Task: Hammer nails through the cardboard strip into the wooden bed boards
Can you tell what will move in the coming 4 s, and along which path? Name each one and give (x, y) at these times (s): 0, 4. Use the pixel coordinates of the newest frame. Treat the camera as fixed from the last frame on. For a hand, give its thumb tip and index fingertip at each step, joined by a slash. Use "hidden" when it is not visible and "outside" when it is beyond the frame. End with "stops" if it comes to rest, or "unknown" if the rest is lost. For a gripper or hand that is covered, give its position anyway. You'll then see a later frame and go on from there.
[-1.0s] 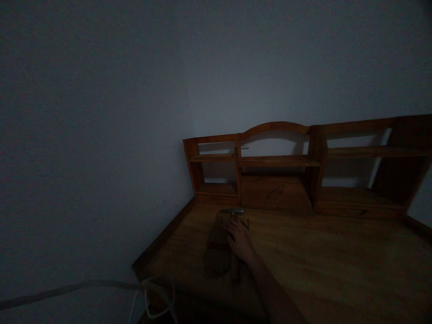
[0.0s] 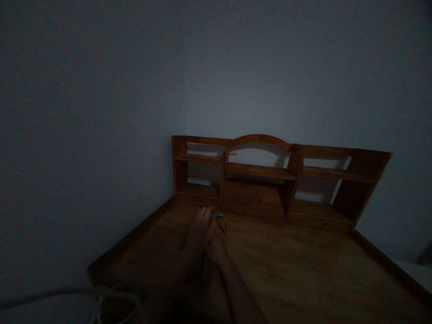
left hand: (213, 217)/(212, 209) (207, 217)/(205, 221)

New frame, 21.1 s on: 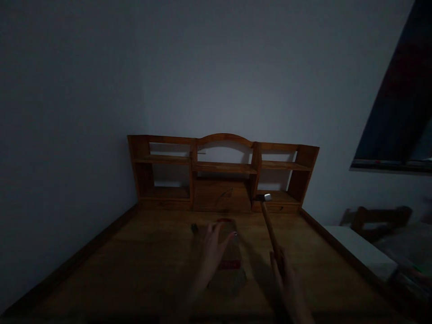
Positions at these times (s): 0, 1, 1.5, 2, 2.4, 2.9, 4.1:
hammer with wooden handle: (271, 233) (279, 236) (280, 241) (280, 241) (277, 239) (268, 238) (269, 241)
right hand: (271, 260)/(272, 250) (283, 267)/(281, 263) (284, 268)/(281, 267) (282, 263)/(281, 267) (278, 262)/(276, 262) (272, 261)/(272, 262) (270, 260)/(271, 262)

